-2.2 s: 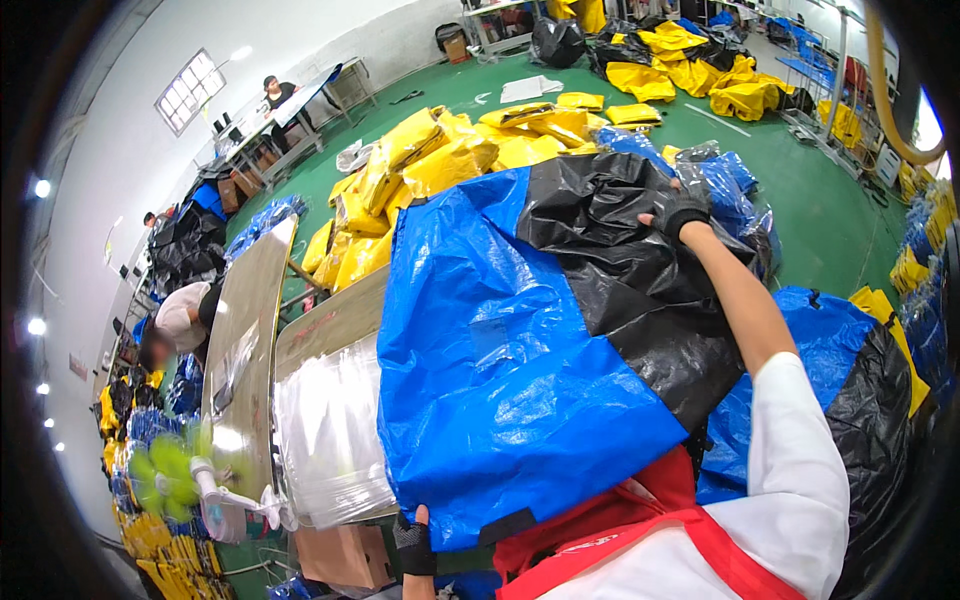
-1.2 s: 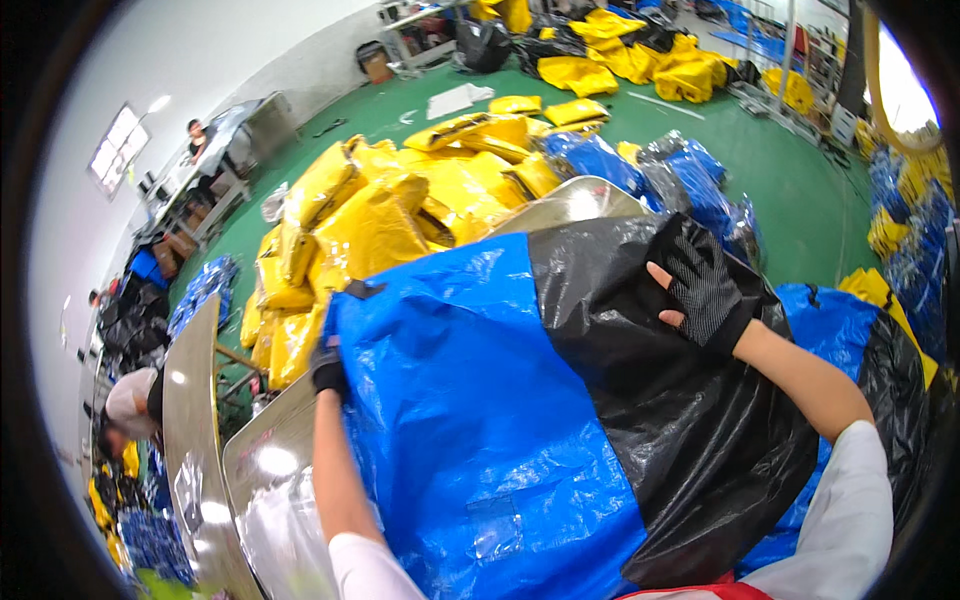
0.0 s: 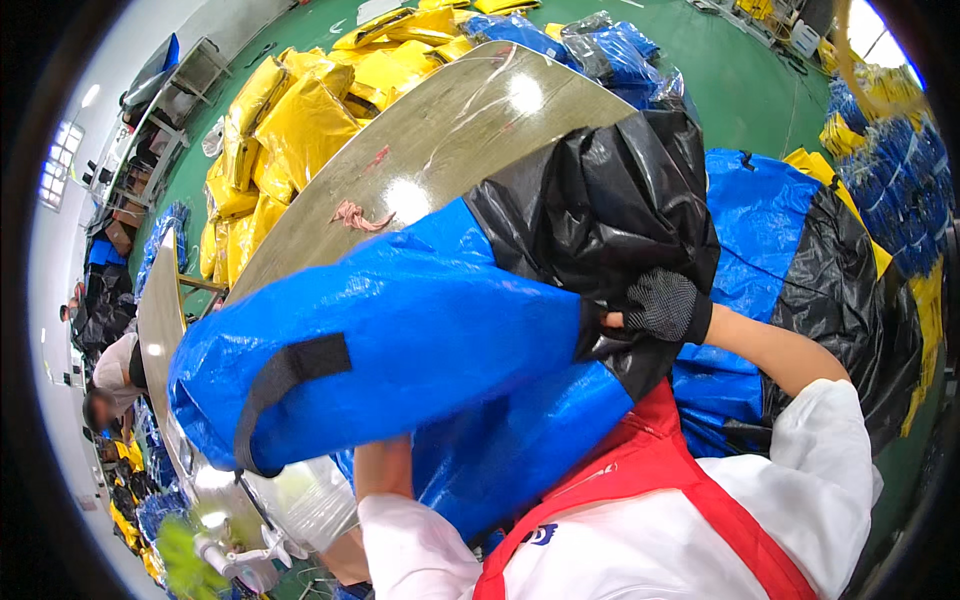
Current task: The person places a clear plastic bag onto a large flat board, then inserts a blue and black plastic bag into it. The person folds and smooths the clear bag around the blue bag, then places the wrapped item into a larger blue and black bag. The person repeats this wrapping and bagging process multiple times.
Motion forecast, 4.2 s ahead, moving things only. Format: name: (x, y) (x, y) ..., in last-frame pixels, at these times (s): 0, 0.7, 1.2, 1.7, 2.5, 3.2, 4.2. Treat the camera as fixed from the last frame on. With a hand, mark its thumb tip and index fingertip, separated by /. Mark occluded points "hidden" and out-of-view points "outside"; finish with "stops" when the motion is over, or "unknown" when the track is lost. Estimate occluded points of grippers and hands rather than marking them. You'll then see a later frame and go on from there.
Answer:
blue and black tarp bag: (480, 307) (475, 334) (497, 335) (528, 307) (472, 330) (473, 295) (486, 268)
left hand: (443, 363)/(420, 316) (334, 386)/(318, 375) (453, 358)/(419, 295) (544, 359)/(523, 298) (331, 493)/(335, 484) (348, 381)/(307, 351) (557, 255)/(526, 204)
right hand: (618, 316)/(600, 298) (620, 354)/(600, 352) (602, 255)/(576, 191) (669, 346)/(654, 326) (565, 222)/(578, 213) (567, 205)/(590, 200) (616, 220)/(610, 187)

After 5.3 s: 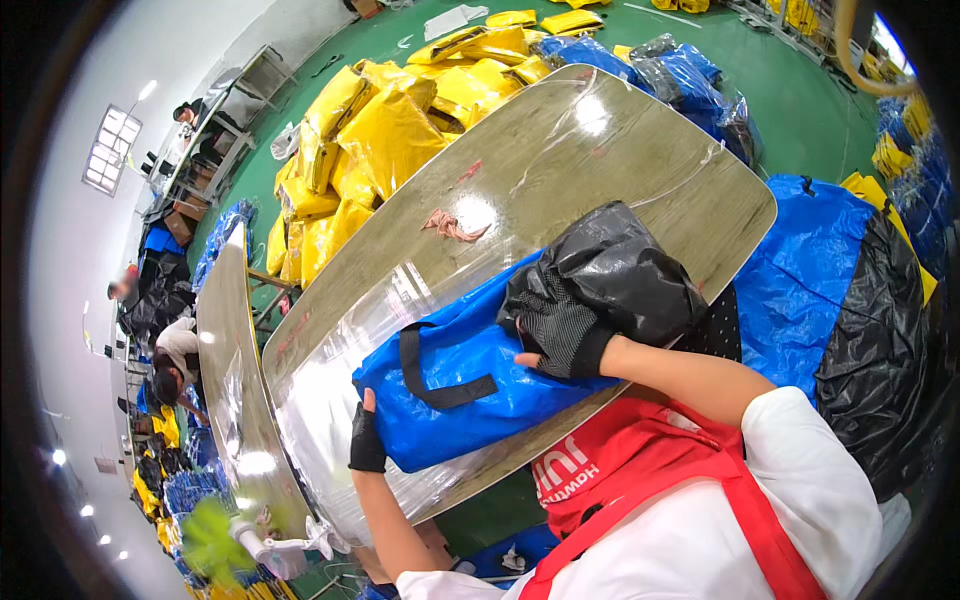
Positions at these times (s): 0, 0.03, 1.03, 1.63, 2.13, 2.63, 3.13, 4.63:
blue and black tarp bag: (518, 345) (519, 343) (600, 296) (633, 311) (655, 334) (647, 250) (635, 255) (641, 250)
clear plastic bag: hidden hidden hidden hidden (379, 397) (379, 397) (415, 367) (413, 383)
left hand: (365, 389)/(382, 388) (364, 384)/(390, 381) (622, 246)/(617, 233) (638, 270)/(643, 247) (614, 269)/(616, 247) (510, 221)/(480, 224) (455, 362)/(438, 338) (378, 382)/(390, 394)
right hand: (518, 364)/(502, 306) (514, 358)/(503, 302) (547, 383)/(532, 351) (643, 278)/(635, 229) (717, 294)/(706, 276) (704, 281)/(690, 277) (702, 275)/(687, 280) (705, 270)/(686, 263)

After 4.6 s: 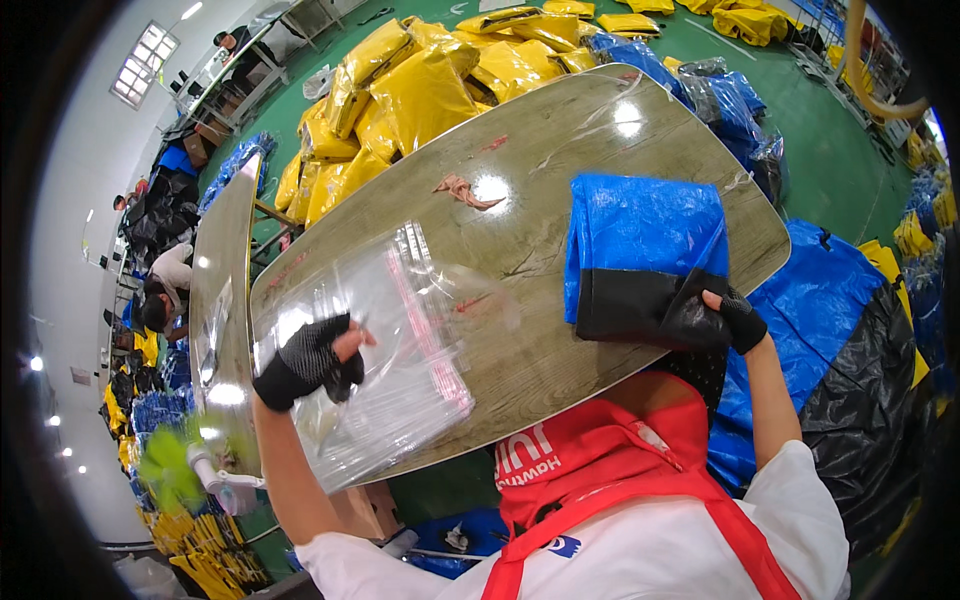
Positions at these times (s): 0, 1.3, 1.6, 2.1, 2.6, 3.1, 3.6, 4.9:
blue and black tarp bag: (648, 258) (707, 257) (691, 294) (662, 309) (673, 306) (686, 303) (664, 321) (571, 424)
clear plastic bag: (393, 342) (476, 305) (499, 318) (501, 337) (503, 356) (489, 383) (506, 346) (541, 298)
left hand: (358, 334)/(368, 348) (515, 373)/(519, 331) (483, 404)/(493, 381) unknown
right hand: (707, 293)/(690, 281) (767, 301)/(757, 287) (762, 323)/(748, 320) (741, 319)/(737, 327) (751, 322)/(740, 327) (762, 330)/(753, 331) (750, 331)/(743, 340) (639, 352)/(625, 334)

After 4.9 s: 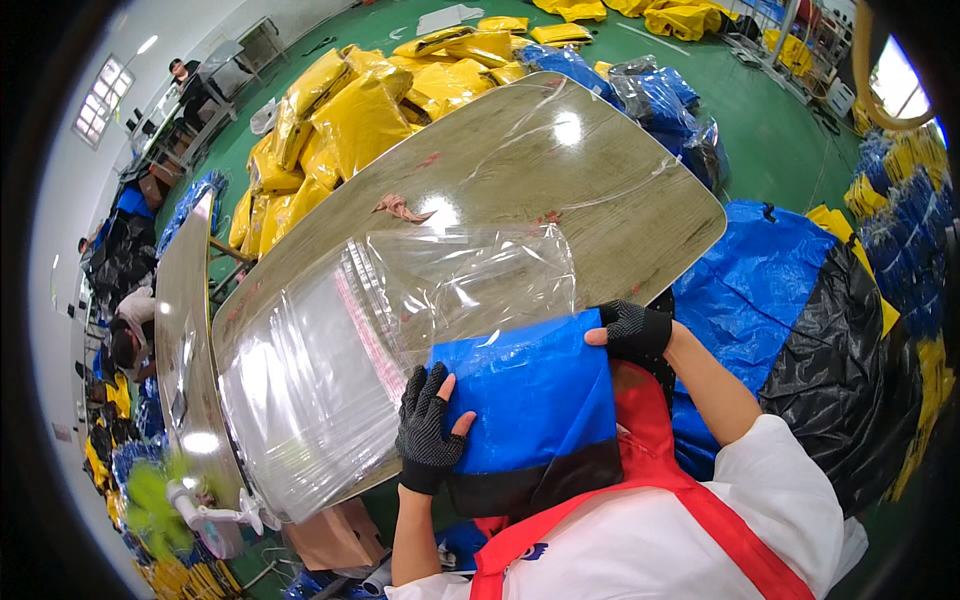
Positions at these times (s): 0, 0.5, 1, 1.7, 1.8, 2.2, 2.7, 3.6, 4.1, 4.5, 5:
blue and black tarp bag: (525, 412) (520, 410) (519, 414) (528, 411) (545, 416) (548, 414) (538, 421) (529, 302) (504, 309) (536, 233) (563, 272)
clear plastic bag: (480, 292) (479, 295) (483, 308) (498, 304) (504, 309) (517, 334) (513, 368) (500, 284) (461, 286) (536, 233) (560, 267)
left hand: (471, 413)/(450, 377) (438, 406)/(396, 374) (445, 400)/(442, 381) (432, 403)/(453, 384) (475, 417)/(468, 393) (504, 446)/(476, 411) (471, 436)/(484, 411) (543, 405)/(537, 397) (643, 366)/(633, 290) (584, 357)/(585, 341) (505, 325)/(428, 246)
right hand: (583, 335)/(569, 322) (588, 304)/(575, 310) (611, 383)/(606, 371) (615, 417)/(592, 382) (621, 380)/(598, 358) (618, 364)/(596, 347) (601, 409)/(590, 387) (597, 380)/(605, 313) (603, 333)/(592, 306) (641, 233)/(645, 209) (678, 225)/(681, 166)

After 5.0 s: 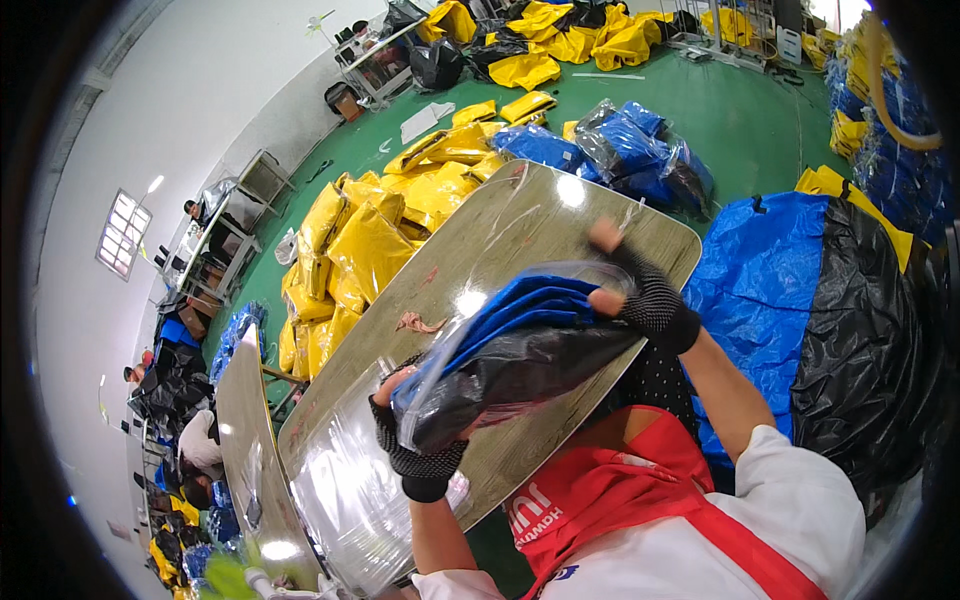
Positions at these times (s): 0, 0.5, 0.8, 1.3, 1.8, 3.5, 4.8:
blue and black tarp bag: (510, 360) (498, 387) (552, 450) (554, 448) (556, 448) (543, 454) hidden
clear plastic bag: (507, 357) (498, 379) (525, 420) (529, 430) (536, 433) (537, 443) hidden
blue and black tarp bag: (802, 322) (802, 322) (802, 322) (802, 322) (802, 322) (802, 322) (658, 256)
left hand: (485, 406)/(412, 365) (296, 447)/(329, 420) (345, 414)/(378, 413) (384, 377)/(415, 366) (400, 391)/(421, 386) (450, 442)/(451, 426) (518, 246)/(573, 257)
right hand: (591, 294)/(597, 235) (565, 294)/(546, 278) (525, 323)/(530, 320) (411, 365)/(408, 358) (404, 386)/(401, 378) (721, 317)/(720, 318) (590, 518)/(573, 503)

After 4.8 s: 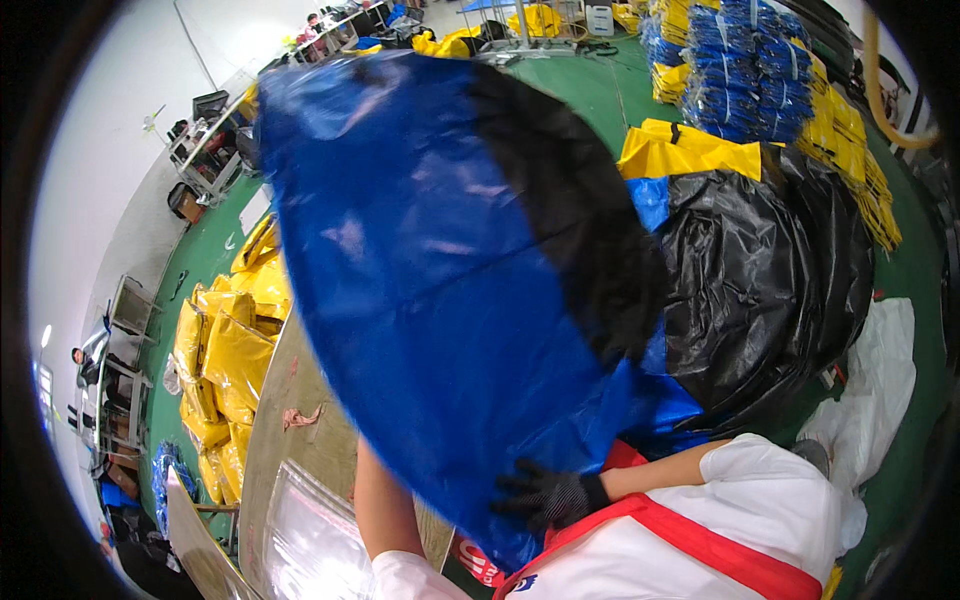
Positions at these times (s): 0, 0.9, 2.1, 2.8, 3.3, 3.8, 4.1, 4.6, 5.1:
blue and black tarp bag: (465, 285) (366, 428) (388, 467) (397, 473) (410, 469) (411, 459) (385, 457) (379, 471) (387, 438)
left hand: (343, 320)/(400, 310) (311, 557)/(294, 551) (432, 562)/(403, 544) (402, 529)/(339, 493) (464, 574)/(413, 554) (472, 461)/(453, 426) (427, 539)/(397, 512) outside (424, 473)/(374, 453)
right hand: (534, 535)/(510, 528) (450, 291)/(453, 275) (494, 398)/(478, 385) (535, 436)/(506, 424) (469, 357)/(442, 321) (491, 429)/(485, 422) (413, 370)/(418, 357) (433, 360)/(440, 353) (445, 304)/(436, 295)

